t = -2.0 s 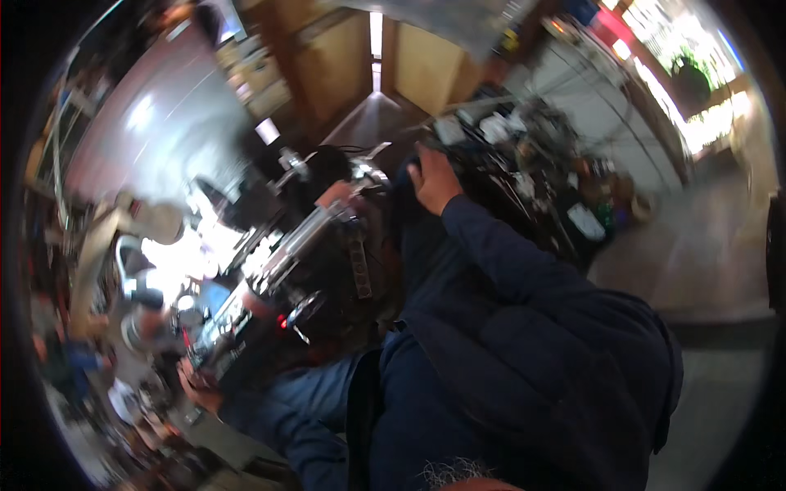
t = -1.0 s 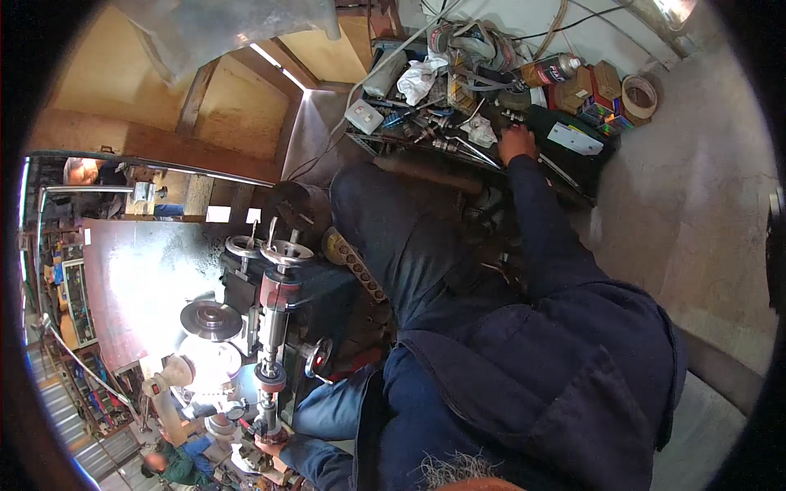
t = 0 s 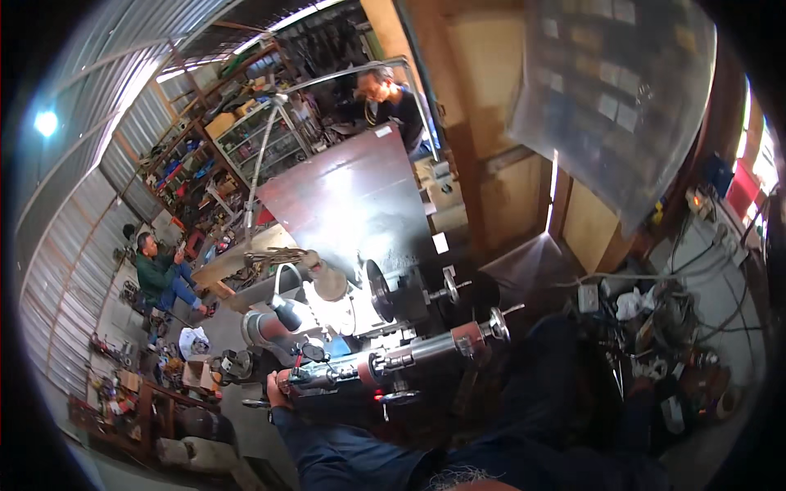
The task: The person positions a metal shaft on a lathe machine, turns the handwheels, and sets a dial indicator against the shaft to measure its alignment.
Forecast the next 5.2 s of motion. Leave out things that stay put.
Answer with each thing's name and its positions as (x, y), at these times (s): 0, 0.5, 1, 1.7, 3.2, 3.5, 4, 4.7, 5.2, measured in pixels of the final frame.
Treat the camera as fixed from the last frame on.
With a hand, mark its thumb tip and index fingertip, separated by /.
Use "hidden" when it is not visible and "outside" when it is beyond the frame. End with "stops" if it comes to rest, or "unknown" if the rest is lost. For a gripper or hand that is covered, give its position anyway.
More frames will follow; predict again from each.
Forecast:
small metal wrench: (648, 336) (623, 258) (275, 376) (276, 365) (284, 368) hidden hidden hidden hidden
left hand: (273, 368)/(287, 370) (282, 367)/(293, 367) (282, 368)/(290, 370) (286, 358)/(291, 355) (290, 362)/(296, 359) (289, 363)/(296, 360) (283, 369)/(289, 365) (281, 370)/(288, 364) (278, 376)/(284, 368)
right hand: (635, 382)/(641, 376) (618, 276)/(615, 267) (273, 389)/(272, 378) (272, 361)/(269, 359) (270, 357)/(272, 353) (277, 355)/(277, 349) (274, 358)/(275, 349) (270, 350)/(275, 343) (271, 365)/(271, 347)

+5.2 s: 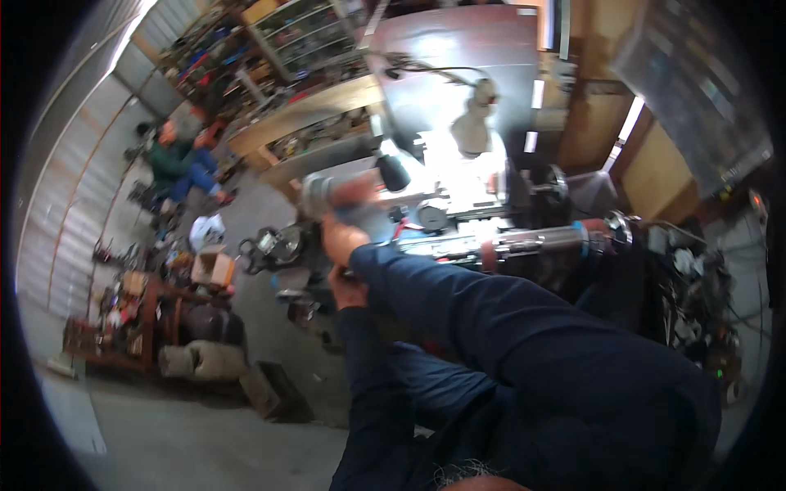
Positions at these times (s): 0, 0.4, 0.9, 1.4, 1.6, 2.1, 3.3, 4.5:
dark blue handheld tool: hidden hidden hidden (663, 265) (663, 265) (660, 268) (592, 346) (605, 294)
small metal wrench: hidden (300, 242) (661, 270) (683, 298) hidden hidden hidden hidden
left hand: (335, 260)/(342, 251) (312, 263)/(322, 251) (297, 281)/(302, 277) (361, 282)/(353, 279) (421, 281)/(413, 278) (588, 307)/(590, 304) (592, 351)/(580, 355) (601, 311)/(593, 288)
right hand: (329, 245)/(332, 223) (308, 279)/(305, 266) (658, 283)/(659, 275) (676, 305)/(680, 299) (672, 277)/(673, 274) (667, 292)/(670, 290) (593, 355)/(598, 348) (619, 271)/(611, 271)

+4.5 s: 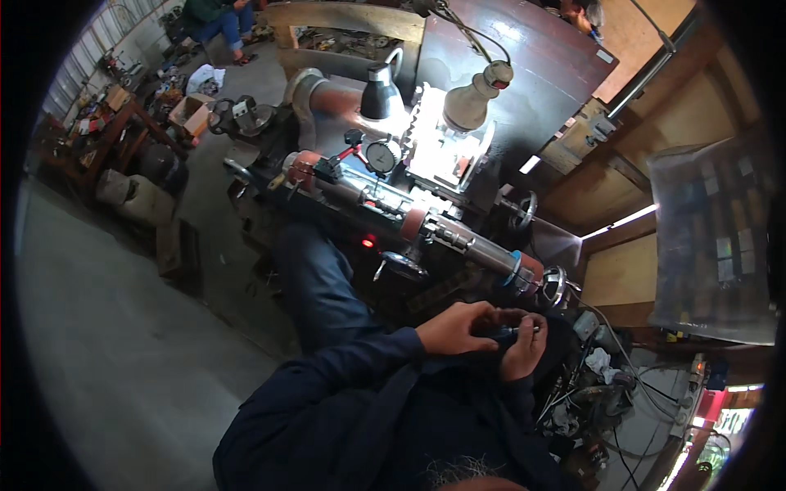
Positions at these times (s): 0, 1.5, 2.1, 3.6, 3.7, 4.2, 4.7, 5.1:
chrome spindle handwheel: (555, 287) (549, 289) (550, 289) (542, 288) (535, 287) stops
dark blue handheld tool: (504, 333) hidden hidden hidden hidden (445, 190) (391, 199) (389, 200)
lobed metal shaft: (383, 204) (394, 211) (395, 212) (397, 213) (398, 215) hidden hidden hidden
left hand: (490, 345)/(496, 319) (384, 207)/(384, 205) (386, 208)/(388, 205) (384, 208)/(386, 206) (388, 209)/(388, 206) (408, 211)/(408, 205) stops
right hand: (530, 321)/(524, 317) (575, 304)/(566, 308) (587, 271)/(576, 276) (580, 273)/(575, 278) (600, 265)/(607, 263) (440, 195)/(450, 164) (379, 203)/(381, 181) (377, 206)/(381, 183)

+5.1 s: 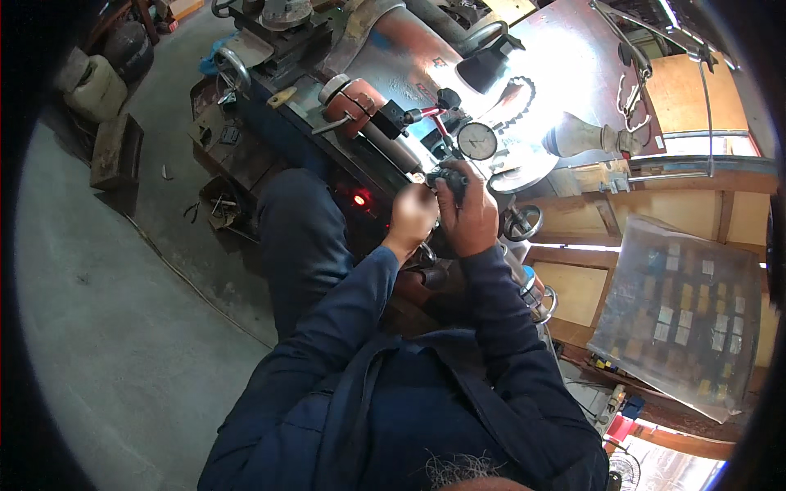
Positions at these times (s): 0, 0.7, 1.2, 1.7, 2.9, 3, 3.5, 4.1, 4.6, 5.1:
dark blue handheld tool: (451, 184) (566, 298) hidden hidden hidden hidden hidden (593, 271) (471, 184) (481, 192)
left hand: (441, 197)/(445, 189) (447, 200)/(430, 208) (444, 197)/(439, 212) (432, 185)/(424, 206) (416, 173)/(420, 177) (416, 172)/(422, 177) (415, 171)/(422, 177) (442, 186)/(437, 183) (441, 192)/(438, 189) (442, 194)/(442, 189)
right hand: (439, 188)/(457, 165) (582, 290)/(588, 275) (526, 315)/(528, 305) (525, 312)/(527, 308) (531, 301)/(526, 302) (526, 313)/(520, 316) (558, 312)/(547, 315) (593, 283)/(616, 267) (469, 184)/(486, 166) (486, 195)/(507, 177)

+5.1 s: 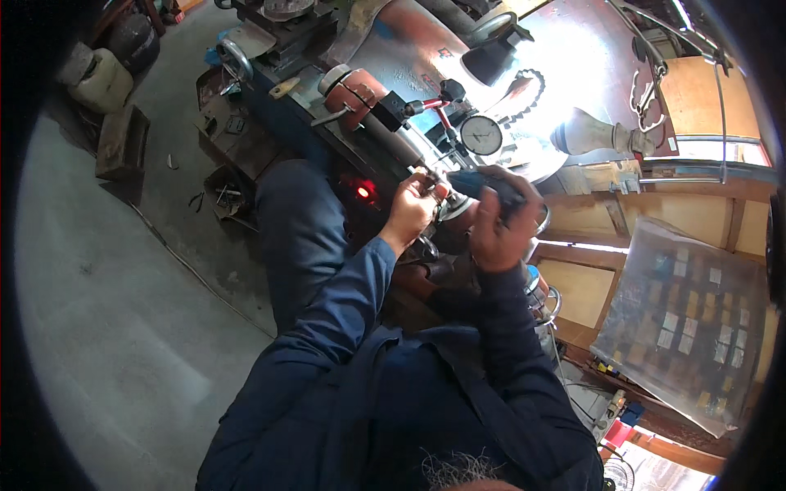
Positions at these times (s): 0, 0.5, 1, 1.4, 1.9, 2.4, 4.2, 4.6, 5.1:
dial indicator on red-armed magnetic stand: (480, 135) (480, 135) (480, 135) (480, 135) (480, 135) (480, 135) (468, 129) (487, 139) (496, 148)
left hand: (446, 189)/(446, 183) (435, 176)/(438, 176) (441, 166)/(433, 178) (430, 163)/(428, 174) (418, 161)/(421, 171) (389, 157)/(390, 159) (404, 113)/(406, 87) (398, 131)/(424, 98) (404, 138)/(437, 130)
right hand: (489, 192)/(512, 173) (582, 321)/(583, 313) (544, 302)/(548, 295) (546, 292)/(544, 288) (537, 321)/(532, 318) (539, 294)/(533, 291) (434, 145)/(457, 129) (455, 154)/(478, 145) (459, 161)/(478, 152)

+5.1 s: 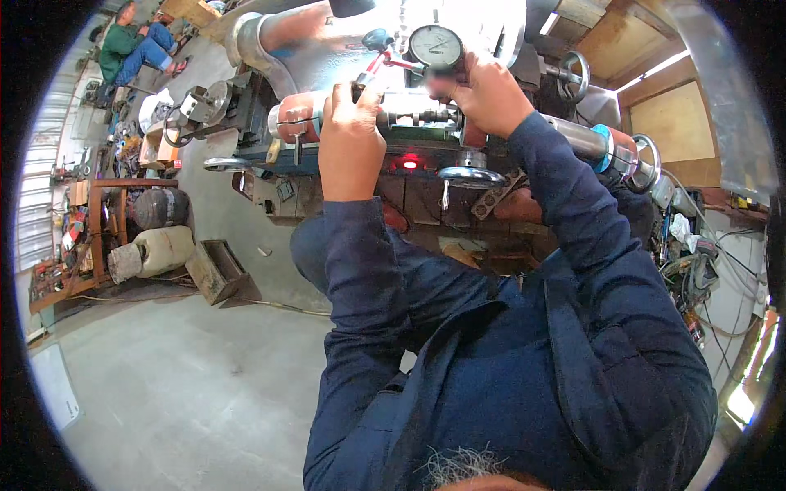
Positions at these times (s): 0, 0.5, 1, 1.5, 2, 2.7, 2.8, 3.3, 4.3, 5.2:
chrome spindle handwheel: (643, 163) (643, 163) (643, 163) (643, 163) (643, 163) (643, 163) (643, 163) (643, 161) (640, 162) (582, 140)
left hand: (366, 111)/(380, 81) (371, 112)/(385, 85) (364, 113)/(380, 83) (369, 110)/(378, 91) (366, 75)/(360, 77) (355, 76)/(359, 86) (353, 75)/(358, 86) (355, 73)/(357, 82) (354, 76)/(356, 75) (311, 174)/(298, 179)
right hand: (435, 83)/(448, 60) (438, 84)/(456, 70) (438, 84)/(457, 69) (437, 86)/(457, 66) (440, 95)/(446, 68) (574, 83)/(582, 53) (643, 105)/(645, 87) (645, 191)/(644, 181) (659, 162)/(654, 166) (622, 227)/(642, 224)

